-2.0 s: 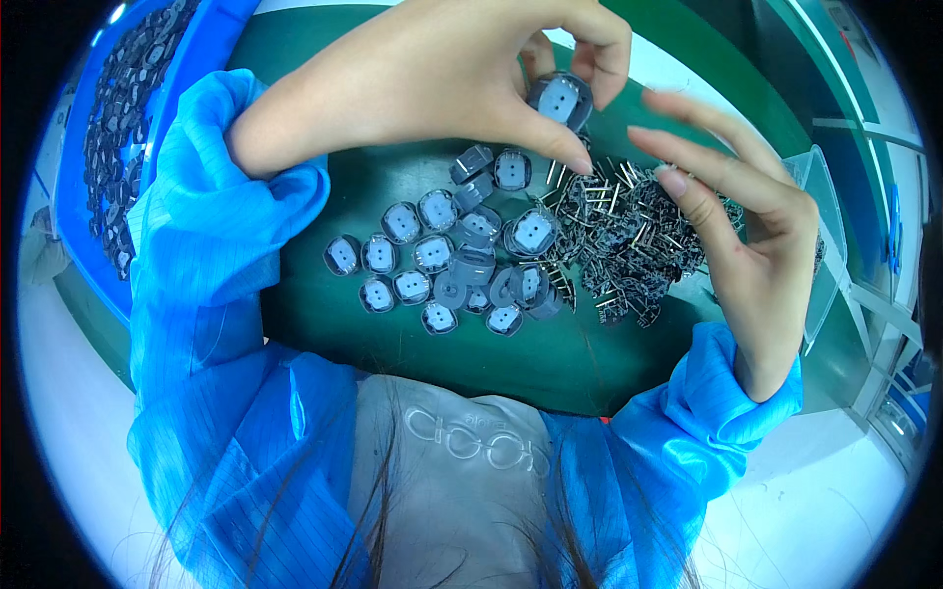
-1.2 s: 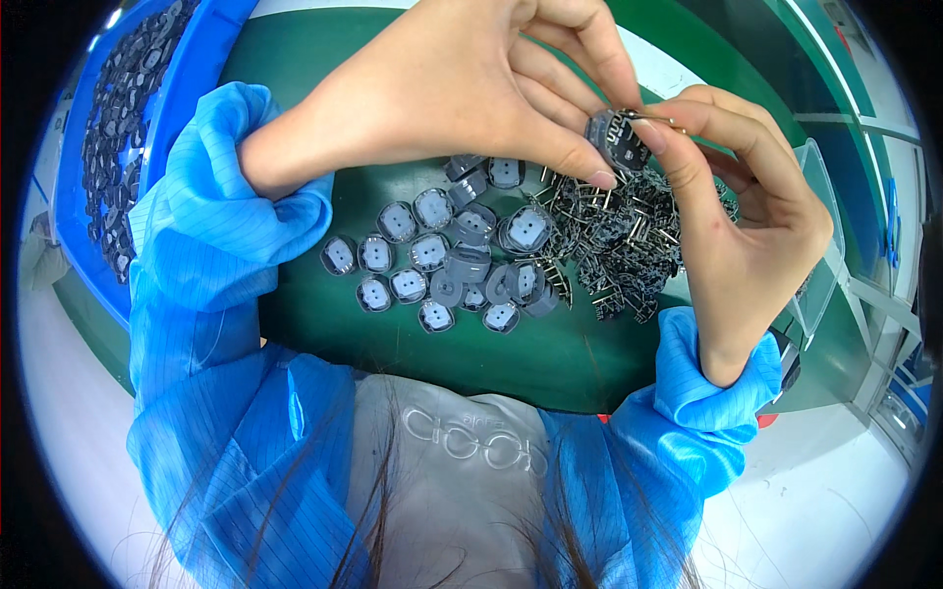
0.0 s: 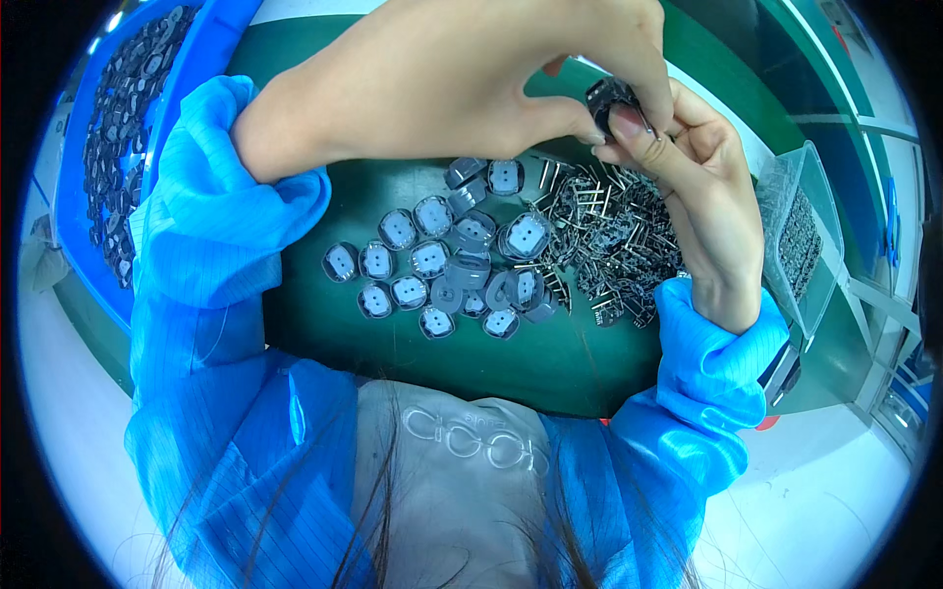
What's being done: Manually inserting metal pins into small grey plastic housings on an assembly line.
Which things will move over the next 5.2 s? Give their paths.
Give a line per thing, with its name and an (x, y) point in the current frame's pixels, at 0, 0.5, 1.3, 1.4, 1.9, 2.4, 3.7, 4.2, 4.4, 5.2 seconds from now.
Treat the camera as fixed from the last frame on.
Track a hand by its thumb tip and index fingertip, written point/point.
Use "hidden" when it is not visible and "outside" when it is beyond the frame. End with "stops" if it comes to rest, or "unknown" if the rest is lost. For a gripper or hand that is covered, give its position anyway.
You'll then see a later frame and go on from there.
grey plastic housing: (611, 103) (607, 76) outside outside hidden hidden hidden hidden hidden hidden
grey plastic housing: (464, 171) (464, 171) (473, 184) (470, 188) (506, 120) (571, 98) (608, 126) (629, 43) hidden hidden
grey plastic housing: (505, 177) (505, 177) (520, 198) (523, 203) (559, 132) (559, 132) (559, 132) (559, 132) (559, 132) (622, 94)
black insert with metal pins: hidden hidden (636, 119) (628, 121) (648, 134) (620, 140) (613, 130) (635, 44) hidden hidden
black insert with metal pins: (589, 134) (589, 134) (589, 134) (589, 134) (589, 134) (589, 134) (589, 134) (589, 134) (589, 134) (649, 121)
left hand: (596, 114)/(648, 102) (570, 97)/(650, 86) (466, 230)/(516, 194) (472, 224)/(518, 196) (495, 152)/(518, 120) (554, 148)/(573, 101) (564, 138)/(647, 115) (594, 45)/(638, 23) outside (597, 124)/(619, 78)
right hand: (613, 119)/(587, 76) (598, 92)/(586, 62) (624, 112)/(624, 90) (634, 112)/(633, 90) (644, 122)/(653, 105) (624, 138)/(634, 107) (611, 129)/(601, 94) (635, 112)/(636, 59) (597, 147)/(584, 99) (651, 109)/(651, 83)

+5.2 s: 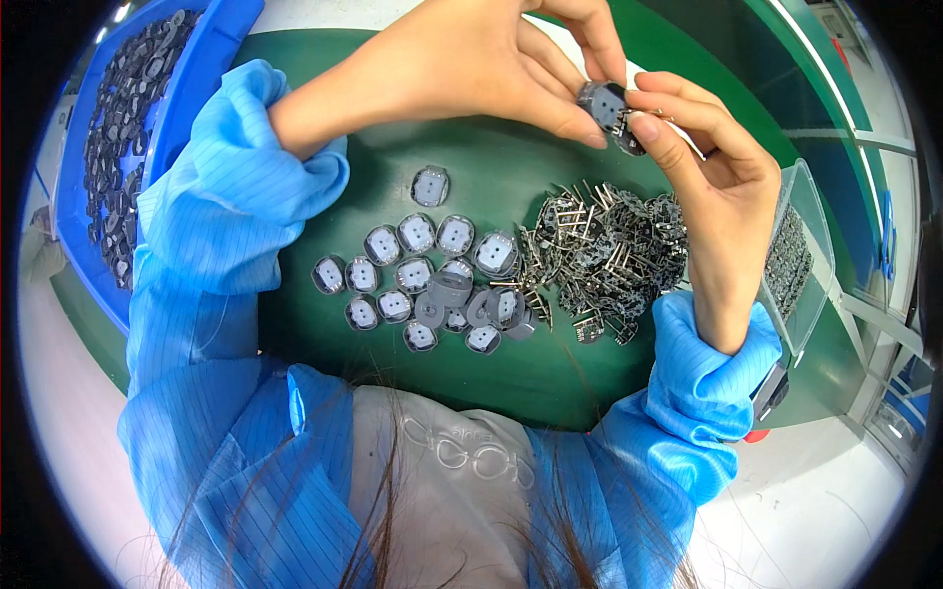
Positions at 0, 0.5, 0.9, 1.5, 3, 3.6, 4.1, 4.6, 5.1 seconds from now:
grey plastic housing: (603, 106) (615, 126) (611, 137) (622, 141) hidden hidden hidden hidden hidden
grey plastic housing: (430, 186) (430, 186) (430, 186) (430, 186) (511, 140) (591, 134) (605, 132) (603, 160) (604, 178)
black insert with metal pins: hidden hidden hidden hidden (682, 187) (626, 159) (660, 147) (617, 166) (619, 186)
left hand: (577, 136)/(600, 90) (587, 167)/(607, 113) (583, 173)/(614, 114) (596, 163)/(635, 115) (483, 166)/(526, 144) (576, 180)/(612, 120) (580, 172)/(615, 110) (567, 186)/(602, 132) (569, 192)/(623, 166)
right hand: (630, 121)/(631, 95) (637, 115)/(647, 100) (633, 130)/(655, 112) (648, 143)/(609, 93) (677, 192)/(663, 159) (607, 176)/(612, 118) (657, 143)/(666, 104) (633, 151)/(650, 127) (601, 175)/(577, 139)

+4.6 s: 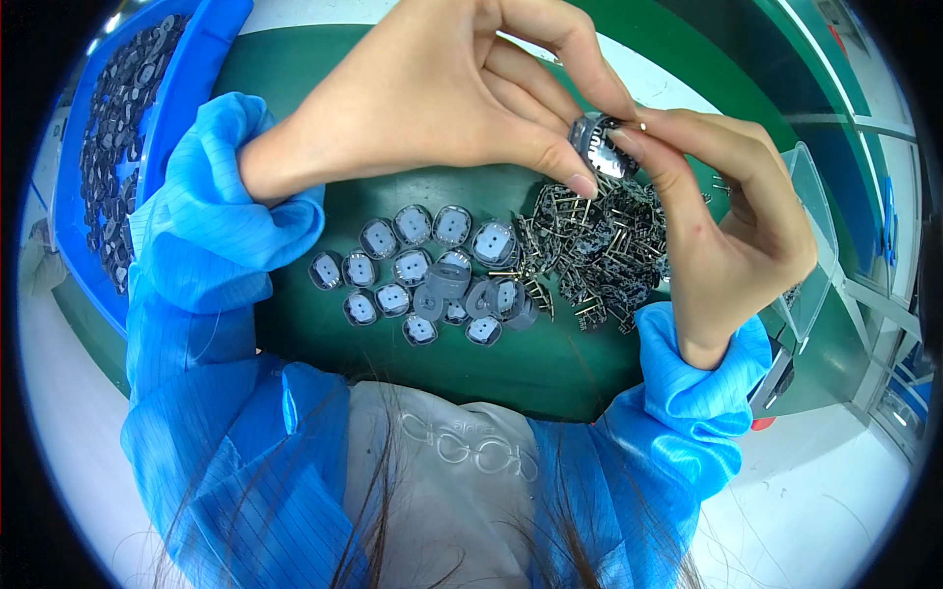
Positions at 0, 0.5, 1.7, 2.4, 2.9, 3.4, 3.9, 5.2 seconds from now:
grey plastic housing: (492, 241) (492, 241) (508, 213) (611, 141) (606, 158) (594, 158) (565, 33) hidden
grey plastic housing: hidden hidden (511, 238) (511, 238) (511, 238) (511, 238) (511, 238) (521, 138)
black insert with metal pins: (613, 149) (615, 169) hidden hidden hidden hidden hidden hidden
black insert with metal pins: hidden hidden (711, 127) (633, 141) (624, 153) (615, 152) (576, 35) hidden
left hand: (562, 170)/(596, 115) (564, 176)/(618, 148) (485, 223)/(535, 205) (568, 187)/(604, 121) (575, 190)/(604, 114) (558, 153)/(593, 115) (547, 45)/(570, 13) (505, 175)/(548, 142)
right hand: (629, 133)/(645, 108) (596, 158)/(571, 123) (726, 126)/(707, 95) (649, 118)/(670, 98) (632, 130)/(650, 117) (612, 144)/(613, 96) (634, 132)/(643, 72) (624, 166)/(624, 139)

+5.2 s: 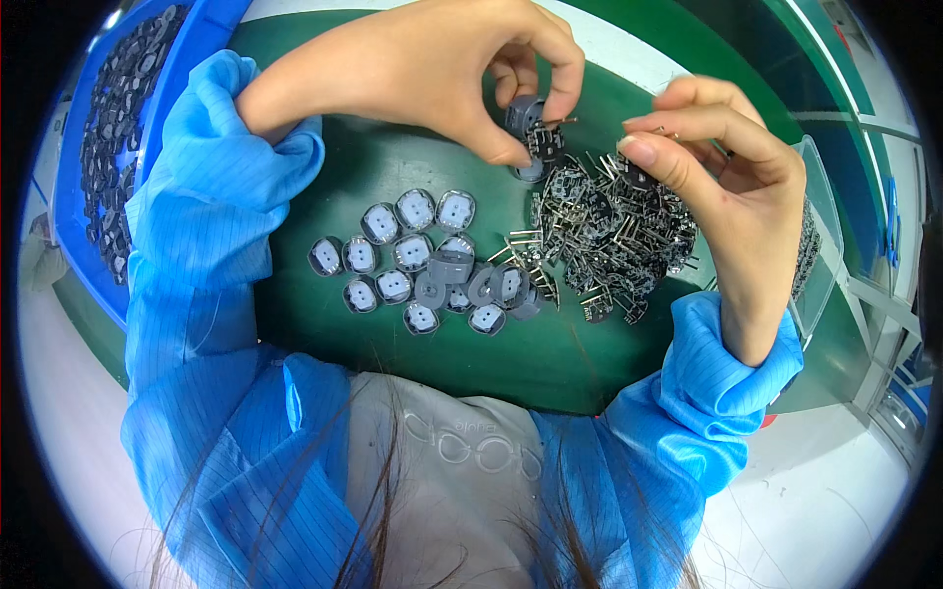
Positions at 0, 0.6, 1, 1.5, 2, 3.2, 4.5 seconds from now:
grey plastic housing: (526, 118) (600, 127) (594, 126) (603, 112) hidden hidden hidden
grey plastic housing: (528, 166) (528, 166) (528, 166) (528, 166) (528, 166) (601, 127) hidden
black insert with metal pins: (638, 162) (619, 131) (607, 134) (617, 115) hidden hidden hidden
left hand: (509, 157)/(553, 124) (568, 169)/(594, 108) (566, 156)/(583, 106) (588, 138)/(636, 99) outside (572, 161)/(583, 109) (425, 217)/(480, 213)
right hand: (631, 149)/(630, 121) (632, 114)/(651, 93) (626, 118)/(648, 75) (601, 120)/(582, 83) (605, 155)/(603, 128) (619, 118)/(637, 74) (593, 138)/(576, 118)

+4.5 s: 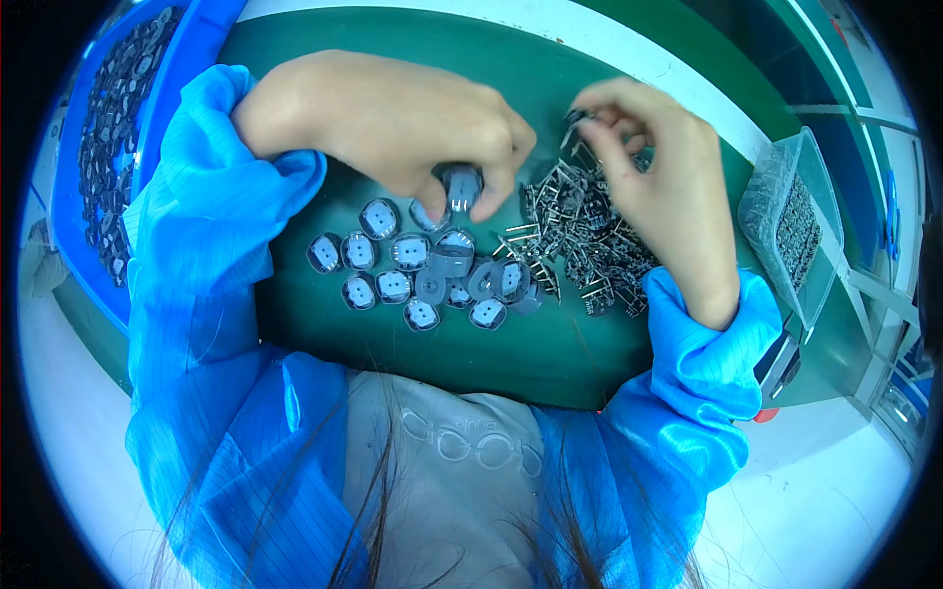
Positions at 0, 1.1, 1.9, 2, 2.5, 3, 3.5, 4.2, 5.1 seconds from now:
grey plastic housing: (463, 187) (645, 122) (645, 122) (645, 122) (645, 122) (645, 122) (645, 122) hidden hidden
grey plastic housing: (429, 212) (501, 125) (501, 125) (501, 125) (530, 104) (573, 102) (603, 90) (591, 118) (619, 105)
black insert with metal pins: (575, 125) (598, 127) (640, 102) (644, 99) (685, 119) (591, 148) (634, 101) (603, 129) (628, 116)
left hand: (423, 210)/(479, 206) (477, 107)/(521, 59) (576, 119)/(567, 95) (546, 90)/(552, 56) (504, 139)/(551, 108) (563, 154)/(592, 95) (590, 136)/(626, 81) (569, 157)/(587, 105) (590, 143)/(649, 116)
right hand: (592, 130)/(575, 110) (589, 124)/(591, 105) (620, 105)/(630, 83) (652, 93)/(666, 78) (696, 120)/(699, 102) (594, 144)/(602, 125) (645, 99)/(649, 80) (628, 129)/(640, 111) (620, 120)/(602, 94)

